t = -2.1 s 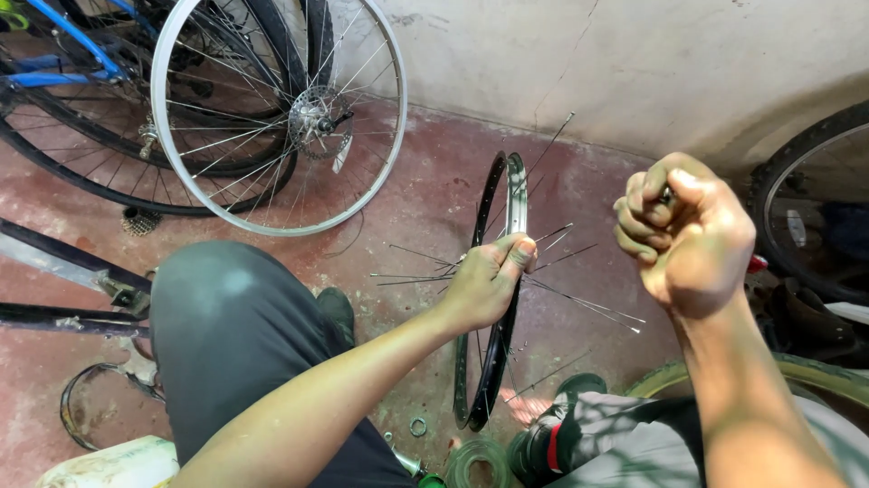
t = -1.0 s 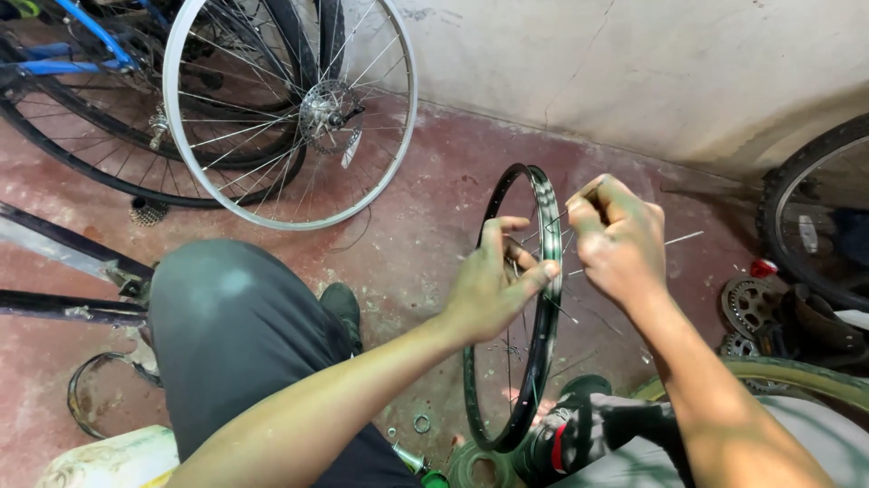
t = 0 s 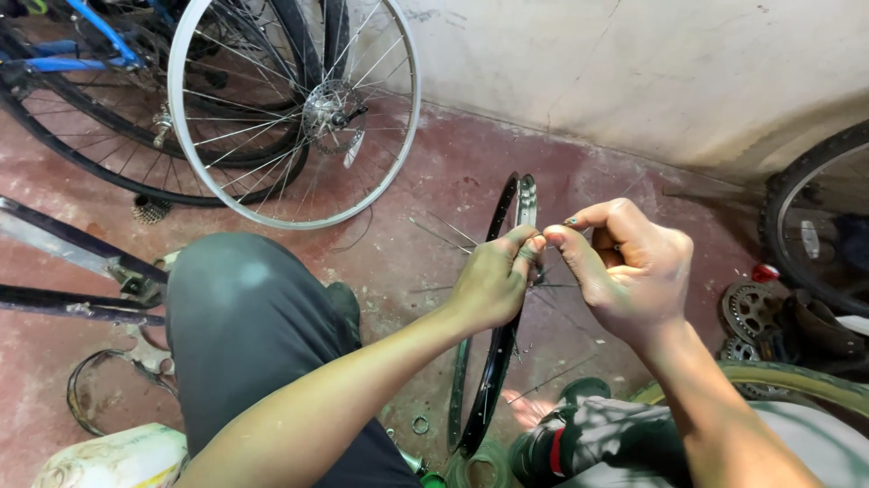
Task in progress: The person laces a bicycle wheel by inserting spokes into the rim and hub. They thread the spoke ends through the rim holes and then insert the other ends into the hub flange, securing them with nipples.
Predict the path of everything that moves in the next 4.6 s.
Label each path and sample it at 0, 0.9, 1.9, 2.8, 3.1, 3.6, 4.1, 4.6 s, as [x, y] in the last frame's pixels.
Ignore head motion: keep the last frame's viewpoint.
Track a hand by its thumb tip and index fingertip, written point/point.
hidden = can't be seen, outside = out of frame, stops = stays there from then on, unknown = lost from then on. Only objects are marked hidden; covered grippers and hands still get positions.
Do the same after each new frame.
black bicycle rim: [493, 316] [494, 316] [494, 316] [492, 317] [479, 313] [468, 303] [449, 207] [398, 166]
black wheel hub with loose spokes: [513, 274] [516, 275] [517, 275] [527, 274] [523, 268] [538, 275] [592, 261] [587, 236]
left hand: [536, 240]/[542, 267] [535, 240]/[540, 265] [539, 242]/[543, 265] [532, 240]/[540, 262] [530, 242]/[532, 265] [540, 252]/[532, 216] [489, 203]/[458, 148] [367, 142]/[349, 113]
right hand: [563, 226]/[571, 230] [571, 225]/[580, 205] [580, 221]/[579, 221] [551, 280]/[536, 245] [531, 280]/[536, 277] [542, 288]/[546, 289] [583, 265]/[611, 279] [582, 233]/[591, 258]

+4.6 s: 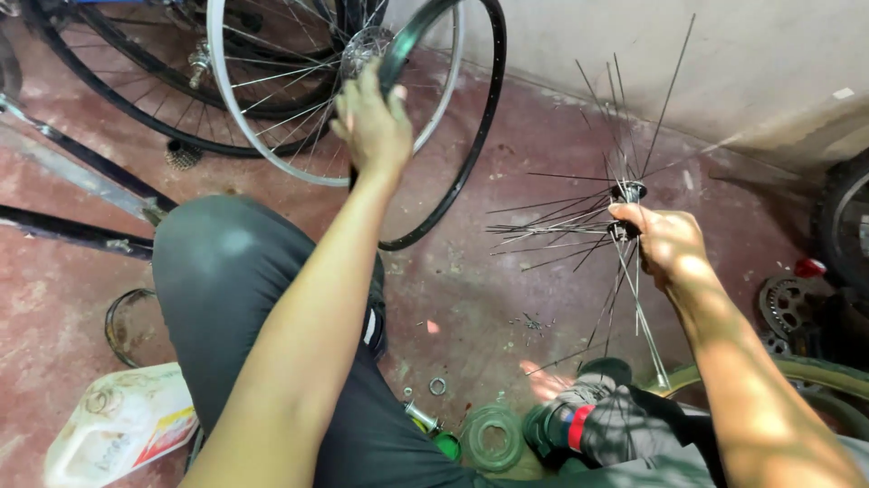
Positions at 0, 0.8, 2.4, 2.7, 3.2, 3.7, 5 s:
black bicycle rim: [428, 119] [414, 151] stops
black wheel hub with loose spokes: [626, 211] [605, 211] [538, 196] [530, 194] [509, 170] [496, 143] [482, 134]
left hand: [397, 93]/[379, 61] [412, 113]/[411, 99] [552, 214]/[536, 203] [544, 205]/[523, 192] [523, 191]/[508, 179] [511, 154]/[500, 153] [492, 142]/[471, 119]
right hand: [621, 208]/[627, 236] [600, 210]/[605, 235] [545, 328]/[545, 336] [537, 326]/[535, 331] [511, 297]/[525, 299] [595, 277]/[584, 303] [593, 320]/[584, 330]

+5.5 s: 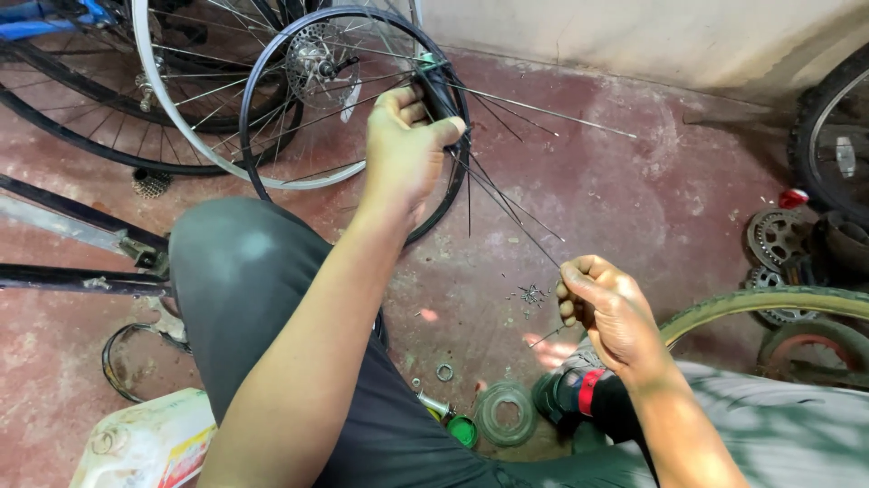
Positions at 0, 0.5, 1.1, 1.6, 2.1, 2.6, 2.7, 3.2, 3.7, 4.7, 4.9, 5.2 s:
black wheel hub with loose spokes: [441, 103] [456, 98] [469, 105] [466, 106] [468, 104] [462, 106] [459, 106] [448, 105] stops
left hand: [449, 130]/[426, 89] [450, 142]/[440, 86] [475, 144]/[452, 95] [478, 139]/[451, 95] [480, 137]/[451, 96] [473, 138]/[445, 98] [460, 139]/[439, 98] [448, 130]/[427, 96] [448, 129]/[429, 94] [447, 127]/[424, 97] stops
right hand: [573, 270]/[563, 277] [574, 265]/[549, 285] [545, 291]/[538, 296] [543, 287]/[534, 289] [551, 290]/[539, 291] [556, 277]/[546, 280] [573, 274]/[554, 280] [597, 262]/[591, 269] [606, 255]/[592, 266] [596, 258]/[584, 265] stops

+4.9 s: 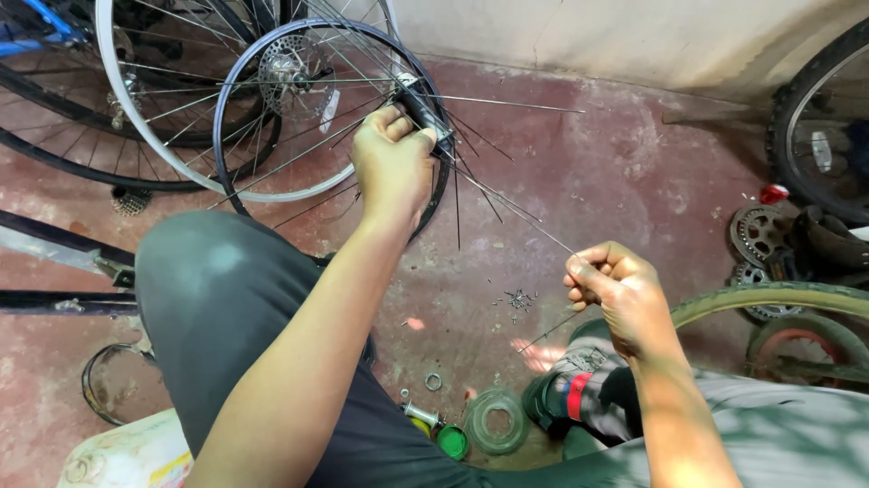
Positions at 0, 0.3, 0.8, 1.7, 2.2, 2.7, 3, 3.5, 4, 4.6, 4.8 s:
black wheel hub with loose spokes: [422, 113] [421, 111] [418, 104] [483, 139] [481, 163] [536, 195] [557, 211] [523, 184] [503, 185] [522, 188] [507, 172]
left hand: [427, 135]/[403, 108] [425, 131]/[402, 104] [422, 128]/[394, 100] [483, 166]/[460, 127] [487, 185]/[468, 154] [533, 200]/[531, 169] [548, 227]/[546, 188] [535, 203]/[508, 159] [501, 168]/[478, 141] [531, 166]/[514, 141] [511, 149]/[490, 133]
right hand: [576, 260]/[571, 262] [574, 260]/[568, 263] [587, 253]/[576, 255] [515, 319]/[512, 317] [542, 256]/[550, 243] [587, 255]/[585, 209] [543, 263]/[560, 237] [521, 225]/[529, 188] [544, 178]/[534, 185] [554, 139]/[542, 169] [577, 146]/[576, 151]

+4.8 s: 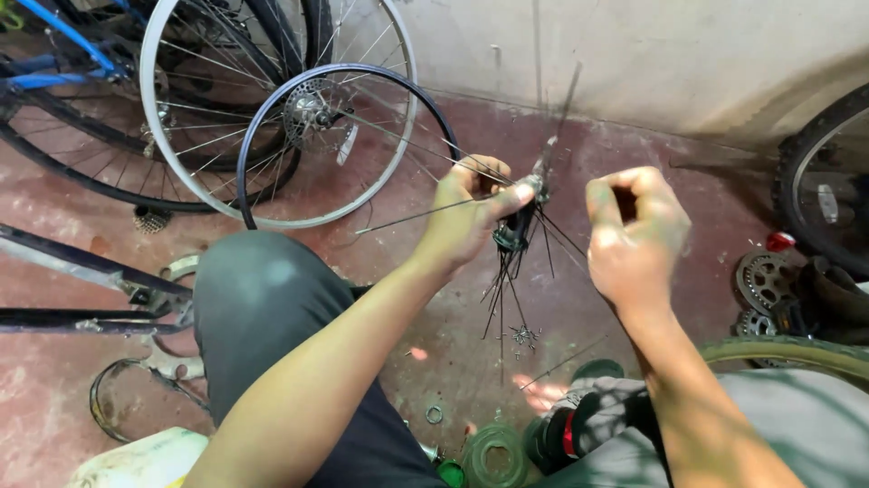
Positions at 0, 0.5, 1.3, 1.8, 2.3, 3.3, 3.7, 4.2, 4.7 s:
black wheel hub with loose spokes: [521, 214] [499, 195] [511, 201] [522, 213] [513, 207] [518, 222] [523, 235] [531, 239] [537, 236]
left hand: [527, 193]/[507, 176] [488, 163]/[470, 165] [520, 205]/[500, 186] [516, 219]/[501, 192] [503, 206]/[491, 183] [524, 216]/[503, 205] [531, 227]/[512, 215] [543, 242]/[527, 224] [542, 243]/[532, 223]
right hand: [590, 194]/[589, 198] [518, 276]/[526, 278] [535, 256]/[536, 261] [529, 263]/[533, 272] [527, 286]/[524, 285] [527, 262]/[530, 266] [535, 256]/[532, 247] [557, 227]/[551, 216] [582, 239]/[566, 238]

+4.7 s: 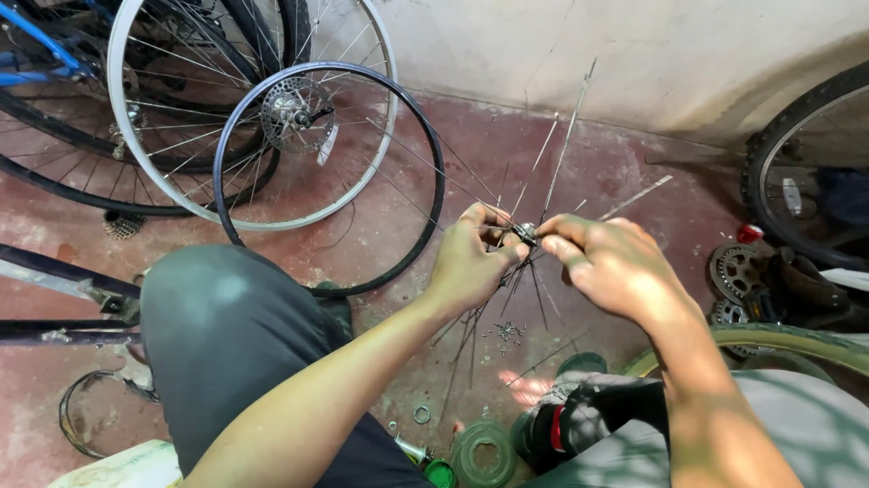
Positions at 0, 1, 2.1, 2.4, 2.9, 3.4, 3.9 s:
black wheel hub with loose spokes: [516, 244] [510, 205] [519, 237] [521, 244] stops
left hand: [521, 251]/[511, 231] [511, 211]/[501, 179] [530, 248]/[523, 225] stops
right hand: [559, 247]/[544, 246] [584, 309]/[560, 289] [548, 236]/[538, 239] [555, 234]/[547, 233] [546, 245]/[537, 247] stops

